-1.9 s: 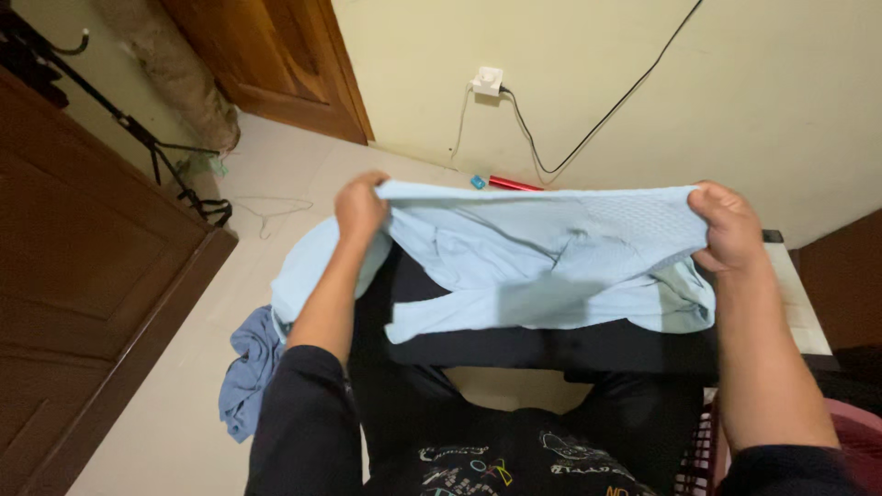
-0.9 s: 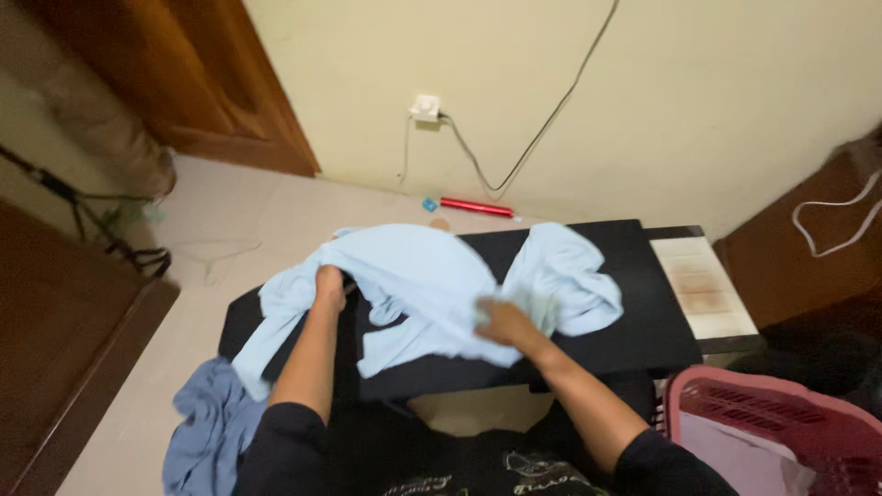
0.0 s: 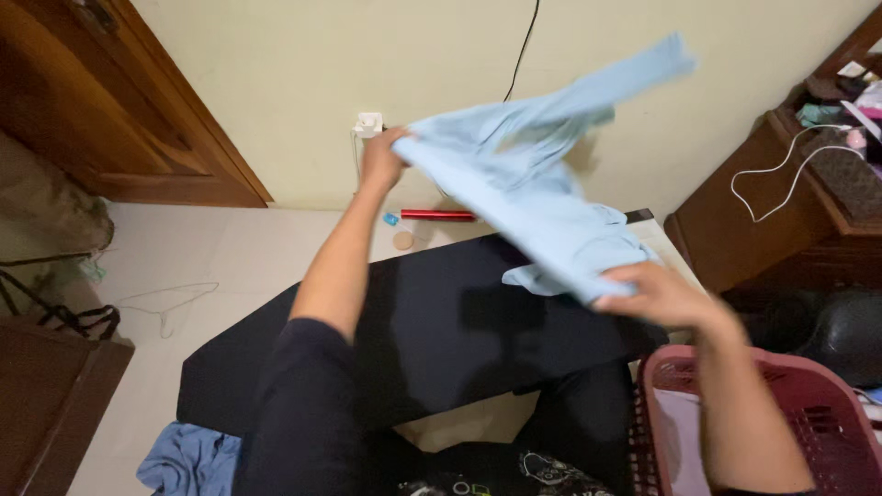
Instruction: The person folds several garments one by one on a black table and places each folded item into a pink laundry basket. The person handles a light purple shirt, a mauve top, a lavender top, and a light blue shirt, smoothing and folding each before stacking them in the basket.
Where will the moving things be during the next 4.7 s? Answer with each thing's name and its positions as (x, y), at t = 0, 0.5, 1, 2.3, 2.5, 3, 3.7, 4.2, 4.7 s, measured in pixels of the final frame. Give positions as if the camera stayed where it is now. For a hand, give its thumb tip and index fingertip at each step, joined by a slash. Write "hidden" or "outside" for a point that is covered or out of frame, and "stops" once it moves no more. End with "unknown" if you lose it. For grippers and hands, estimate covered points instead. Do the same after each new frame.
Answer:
light blue long-sleeved shirt: (531, 200) (472, 284) (466, 266) (435, 322) (442, 282) (443, 276) (430, 289) (423, 281) (363, 222)
left hand: (402, 145)/(412, 138) (389, 364)/(399, 314) (364, 285)/(369, 285) (263, 360)/(267, 368) (263, 283)/(274, 282) (318, 268)/(322, 272) (339, 327)/(289, 327) (335, 344)/(342, 339) (169, 258)/(186, 247)
right hand: (601, 305)/(594, 284) (450, 374)/(440, 358) (575, 272)/(571, 260) (600, 374)/(593, 365) (580, 247)/(585, 230) (436, 338)/(432, 328) (497, 375)/(489, 357) (519, 302)/(529, 283) (610, 167)/(604, 159)

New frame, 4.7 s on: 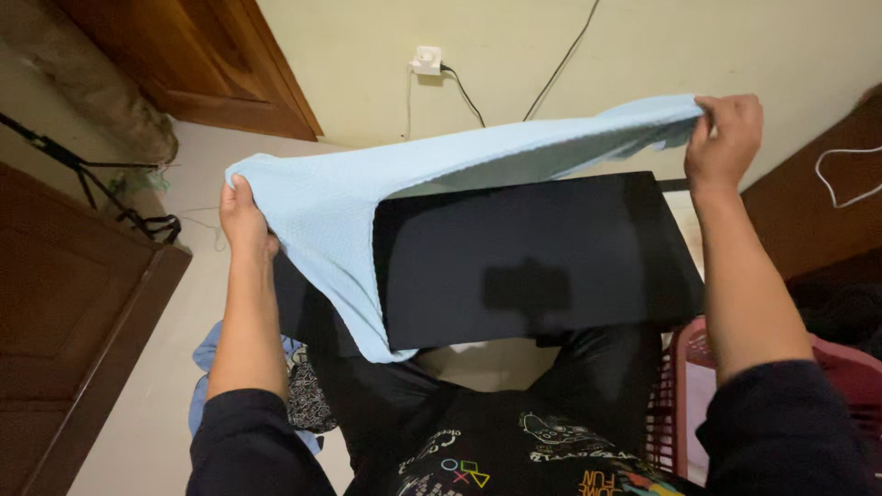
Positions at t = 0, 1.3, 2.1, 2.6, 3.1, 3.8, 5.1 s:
light blue long-sleeved shirt: (427, 165) (487, 241) (482, 266) (492, 267) (491, 266) (488, 262) (494, 267)
left hand: (243, 181)/(258, 172) (345, 297)/(350, 299) (302, 332)/(302, 347) (333, 270)/(320, 281) (320, 275)/(298, 262) (457, 243)/(442, 218) (454, 245)/(440, 220)
right hand: (700, 131)/(695, 121) (653, 271)/(647, 264) (665, 302)/(666, 297) (670, 269)/(690, 269) (712, 271)/(722, 254) (659, 198)/(670, 201) (568, 223)/(562, 219)

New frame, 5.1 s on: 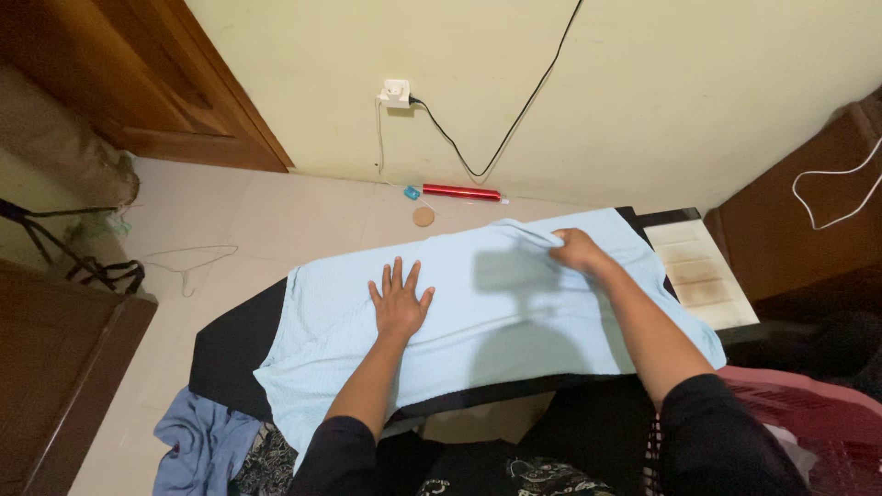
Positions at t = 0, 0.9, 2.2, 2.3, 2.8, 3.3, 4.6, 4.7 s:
left hand: (431, 291)/(415, 263) (432, 289)/(415, 261) (419, 295)/(406, 269) (407, 316)/(403, 297) (386, 418)/(385, 392) (380, 404)/(385, 384) (242, 381)/(239, 387) (234, 409)/(227, 414)
right hand: (551, 258)/(545, 252) (594, 251)/(597, 244) (676, 268)/(696, 257) (676, 291)/(696, 279) (676, 327)/(688, 327) (661, 324)/(694, 322) (693, 331)/(710, 326) (699, 350)/(718, 338)

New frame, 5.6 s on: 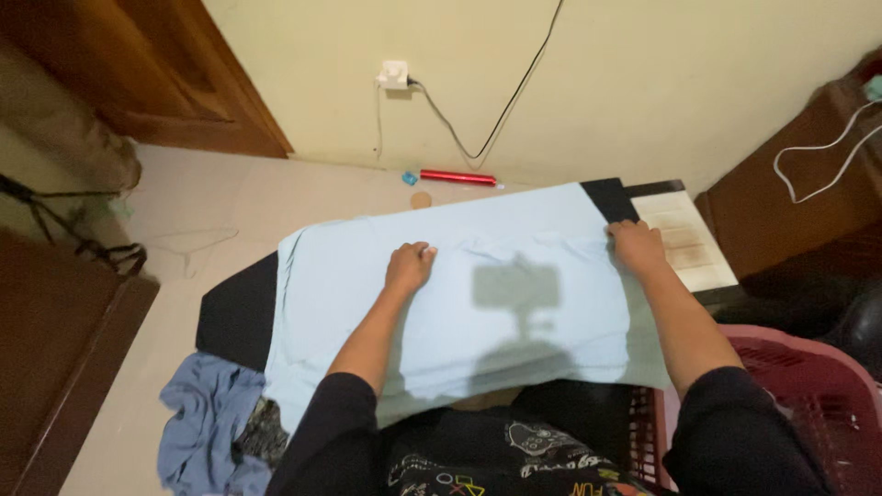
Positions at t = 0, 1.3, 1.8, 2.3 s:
light blue long-sleeved shirt: (462, 296) (466, 298) (474, 300) (477, 308)
left hand: (433, 248)/(427, 247) (438, 222)/(434, 206) (407, 233)/(401, 219) (291, 248)/(280, 255)
right hand: (618, 243)/(612, 233) (656, 239)/(657, 233) (528, 248)/(525, 223) (411, 250)/(404, 239)

